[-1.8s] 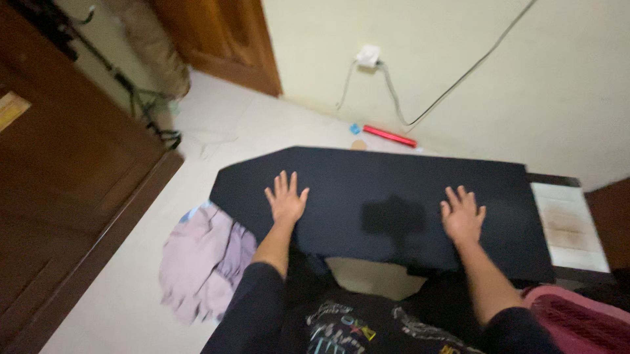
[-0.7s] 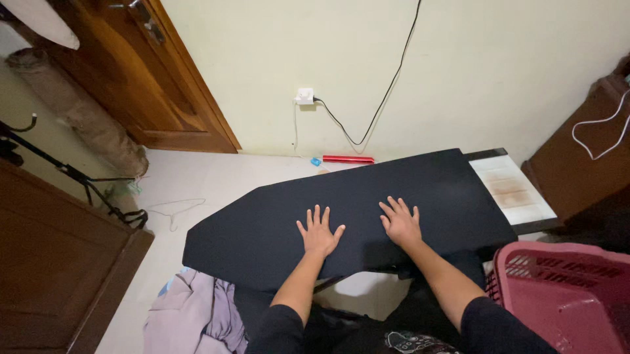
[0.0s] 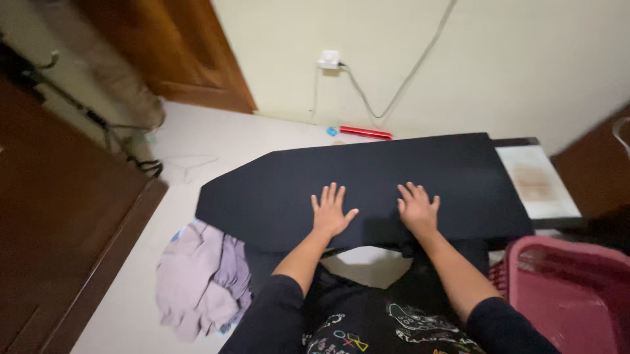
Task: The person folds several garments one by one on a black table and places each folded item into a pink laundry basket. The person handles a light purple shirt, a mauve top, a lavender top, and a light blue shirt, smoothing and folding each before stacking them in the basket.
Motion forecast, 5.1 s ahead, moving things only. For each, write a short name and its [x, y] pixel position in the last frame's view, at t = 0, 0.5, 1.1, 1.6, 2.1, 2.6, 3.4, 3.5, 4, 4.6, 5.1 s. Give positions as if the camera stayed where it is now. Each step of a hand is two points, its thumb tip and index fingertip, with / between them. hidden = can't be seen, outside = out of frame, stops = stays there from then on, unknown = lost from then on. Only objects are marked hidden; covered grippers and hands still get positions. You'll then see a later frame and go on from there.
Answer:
light purple button shirt: [193, 281] [193, 281] [176, 271] [153, 277] [184, 267] [211, 221] [312, 213] [314, 214] [323, 192] [360, 194] [359, 200]
left hand: [356, 210]/[341, 186] [296, 212]/[290, 197] [202, 275]/[191, 269] [165, 233]/[163, 231] [225, 241]/[214, 233] [211, 270]/[228, 264] [235, 250]/[248, 243] [234, 246]/[243, 250] [206, 163]/[215, 165] [267, 199]/[259, 199] [291, 181]/[261, 168]
right hand: [400, 201]/[403, 185] [368, 198]/[363, 182] [300, 207]/[291, 194] [249, 222]/[236, 206] [246, 217]/[240, 221] [234, 168]/[204, 182] [392, 167]/[392, 165] [382, 179]/[388, 174] [422, 126]/[409, 122] [459, 212]/[455, 208] [433, 179]/[452, 165]

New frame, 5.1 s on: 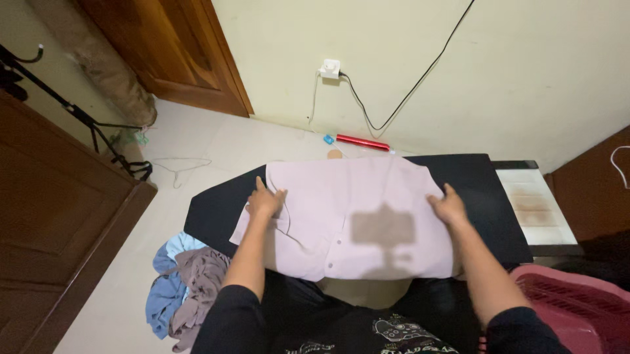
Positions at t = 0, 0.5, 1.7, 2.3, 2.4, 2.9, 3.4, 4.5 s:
light purple button shirt: [352, 216] [355, 221] [347, 235] [354, 235] [354, 230] [315, 81] [358, 191] [365, 158]
left hand: [286, 192]/[256, 178] [271, 230]/[264, 214] [252, 182]/[249, 181] [261, 197]/[250, 203] [258, 174]/[259, 184] [175, 110]/[171, 110] [344, 234]/[345, 224] [254, 146]/[251, 145]
right hand: [428, 196]/[447, 183] [440, 233]/[438, 220] [425, 228]/[417, 219] [452, 177]/[450, 183] [452, 162]/[446, 165] [476, 72]/[473, 71] [427, 165]/[438, 153] [442, 145]/[441, 135]

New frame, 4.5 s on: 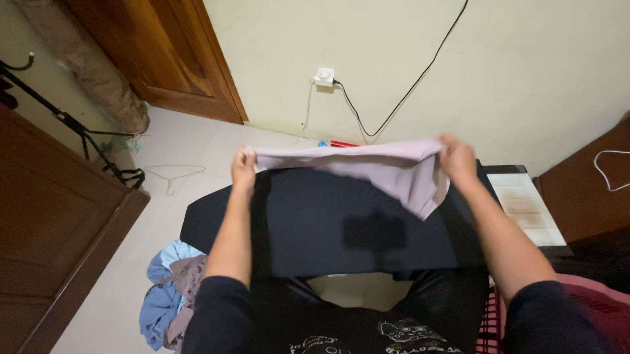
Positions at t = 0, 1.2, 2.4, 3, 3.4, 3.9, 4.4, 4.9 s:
light purple button shirt: [364, 162] [348, 200] [371, 211] [361, 194] [356, 208] [355, 208] [354, 203] [353, 209]
left hand: [252, 150]/[250, 149] [260, 212]/[267, 199] [274, 225]/[273, 228] [270, 204]/[268, 211] [248, 223]/[241, 223] [269, 224]/[279, 215] [267, 188]/[254, 172] [268, 255]/[279, 230]
right hand: [440, 151]/[439, 141] [435, 221]/[431, 220] [464, 235]/[464, 239] [444, 198]/[449, 205] [442, 236]/[444, 231] [421, 213]/[429, 200] [423, 192]/[429, 181] [423, 265]/[413, 237]

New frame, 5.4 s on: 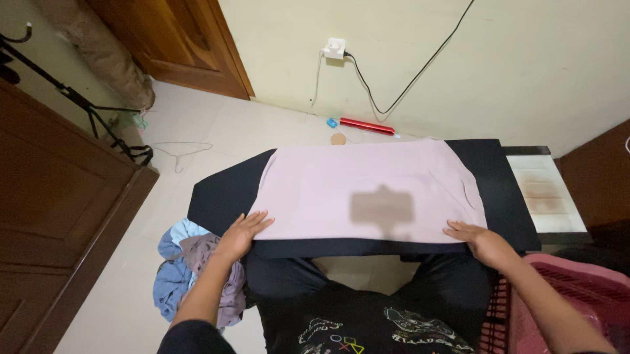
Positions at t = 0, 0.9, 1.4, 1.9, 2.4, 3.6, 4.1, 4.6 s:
light purple button shirt: [366, 193] [371, 203] [368, 204] [378, 203] [364, 207] [366, 213] [364, 224] [367, 231]
left hand: [246, 234]/[272, 219] [286, 179]/[274, 182] [280, 181]/[273, 176] [293, 168]/[287, 164] [272, 230]/[284, 225] [285, 148]/[282, 141] [266, 209]/[271, 206] [286, 222]/[283, 211]
right hand: [470, 240]/[446, 229] [379, 203]/[370, 189] [366, 199]/[360, 188] [370, 200]/[363, 188] [402, 196]/[397, 183] [431, 151]/[433, 150] [455, 213]/[453, 212] [454, 227]/[452, 222]

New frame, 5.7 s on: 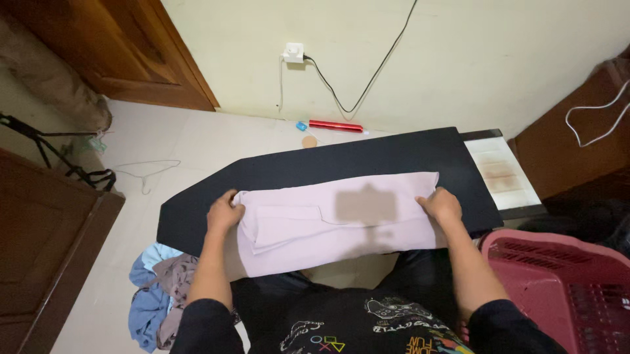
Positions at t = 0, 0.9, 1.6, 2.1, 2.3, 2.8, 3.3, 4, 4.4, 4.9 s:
light purple button shirt: [340, 221] [376, 214] [335, 224] [331, 225] [330, 225] [337, 219] [349, 159] [361, 190] [365, 198] [375, 198]
left hand: [242, 207]/[235, 194] [265, 191]/[252, 178] [290, 208]/[305, 206] [280, 211]/[276, 202] [299, 204]/[294, 189] [347, 190]/[341, 181] [326, 132]/[326, 125] [322, 222]/[331, 215] [342, 226]/[334, 225] [374, 235]/[384, 237]
right hand: [417, 199]/[437, 194] [477, 177]/[469, 179] [321, 232]/[319, 201] [362, 222]/[366, 198] [369, 213]/[384, 191] [384, 228]/[392, 217] [400, 142]/[402, 140] [403, 237]/[401, 233] [414, 232]/[432, 219] [406, 232]/[396, 231]

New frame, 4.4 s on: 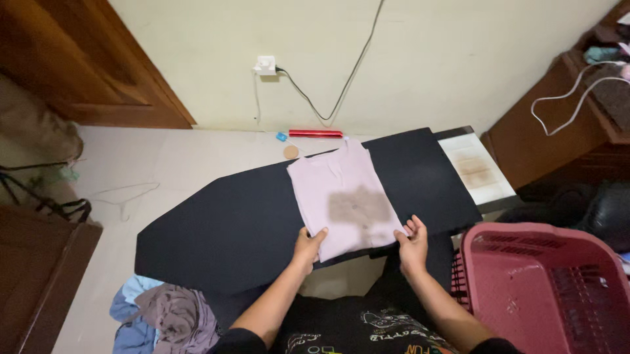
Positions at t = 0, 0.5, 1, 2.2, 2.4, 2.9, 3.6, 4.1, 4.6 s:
light purple button shirt: [345, 202] [354, 201] [365, 206] [511, 319] [509, 320] [493, 299] [504, 304] [518, 310] hidden
left hand: [325, 232]/[317, 232] [357, 238]/[367, 238] [297, 184]/[322, 191] [473, 303]/[476, 292] [478, 310]/[478, 298] [476, 298]/[463, 282] [396, 221]/[400, 215] [317, 205]/[319, 197] [193, 256]/[190, 248]
right hand: [396, 231]/[412, 216] [389, 231]/[379, 231] [400, 235]/[401, 223] [569, 331]/[560, 312] [560, 331]/[552, 312] [500, 298]/[513, 283] [451, 300]/[445, 280] [469, 235]/[476, 222] [312, 233]/[305, 225]

